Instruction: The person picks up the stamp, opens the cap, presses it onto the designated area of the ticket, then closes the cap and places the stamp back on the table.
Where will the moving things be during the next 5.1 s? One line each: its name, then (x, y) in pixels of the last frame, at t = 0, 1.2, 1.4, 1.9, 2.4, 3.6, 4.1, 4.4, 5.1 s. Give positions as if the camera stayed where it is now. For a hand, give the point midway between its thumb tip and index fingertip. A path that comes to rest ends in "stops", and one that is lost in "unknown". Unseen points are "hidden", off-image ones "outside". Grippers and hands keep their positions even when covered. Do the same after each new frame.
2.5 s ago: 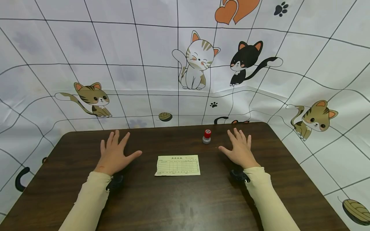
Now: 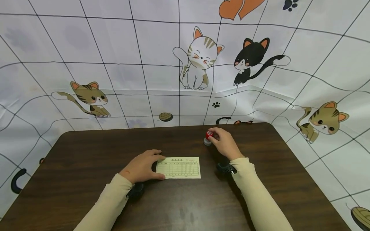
red and gray stamp: (209, 137) (213, 143) (215, 144) (217, 144) (218, 145) (218, 145) (219, 145) (218, 145) (218, 141)
translucent round stamp cap: (207, 142) (211, 148) (213, 150) (215, 151) (215, 151) (215, 152) (216, 152) (216, 152) (213, 145)
right hand: (206, 134) (210, 140) (212, 142) (214, 143) (214, 142) (214, 146) (214, 146) (214, 146) (213, 141)

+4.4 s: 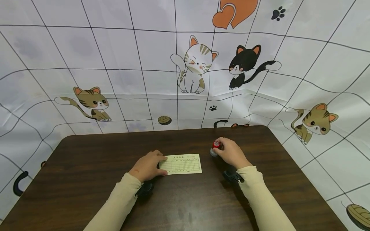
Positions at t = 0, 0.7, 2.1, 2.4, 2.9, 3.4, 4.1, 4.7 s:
red and gray stamp: (216, 147) (215, 143) (185, 149) (184, 150) stops
translucent round stamp cap: (213, 153) (210, 146) (176, 151) (174, 152) stops
left hand: (166, 166) (168, 161) (178, 152) (178, 154) stops
right hand: (211, 148) (211, 143) (183, 150) (183, 151) (183, 153) stops

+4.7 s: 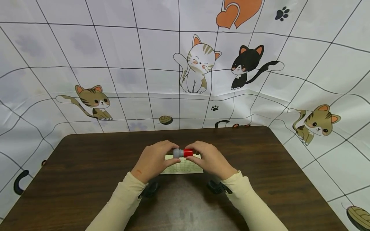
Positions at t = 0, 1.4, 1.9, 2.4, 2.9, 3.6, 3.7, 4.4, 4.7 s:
red and gray stamp: (186, 153) (186, 151) (186, 151) (186, 150) (186, 149) (193, 144) (194, 143) stops
translucent round stamp cap: (176, 153) (175, 152) (175, 151) (174, 151) (174, 150) (166, 144) (165, 144) (157, 145) (155, 146)
left hand: (177, 155) (177, 153) (177, 152) (176, 152) (175, 151) (168, 143) (167, 144) (158, 145) (156, 146)
right hand: (184, 155) (184, 153) (184, 152) (184, 152) (185, 151) (193, 145) (193, 145) stops

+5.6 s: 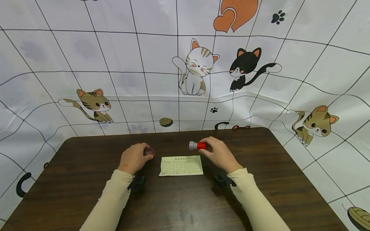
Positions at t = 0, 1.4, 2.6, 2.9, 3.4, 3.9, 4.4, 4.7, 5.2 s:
left hand: (150, 152) (144, 156) (166, 165) (166, 167) (167, 165) stops

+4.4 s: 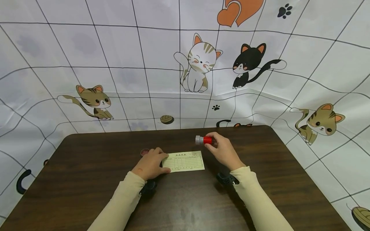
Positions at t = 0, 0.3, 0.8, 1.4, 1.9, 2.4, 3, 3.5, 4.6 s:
red and gray stamp: (204, 140) (202, 140) (203, 143) (200, 145) (202, 144) (200, 146) (200, 151) (199, 153) (197, 156)
right hand: (203, 141) (201, 141) (201, 142) (198, 141) (198, 144) (197, 145) (195, 150) (194, 151) (192, 153)

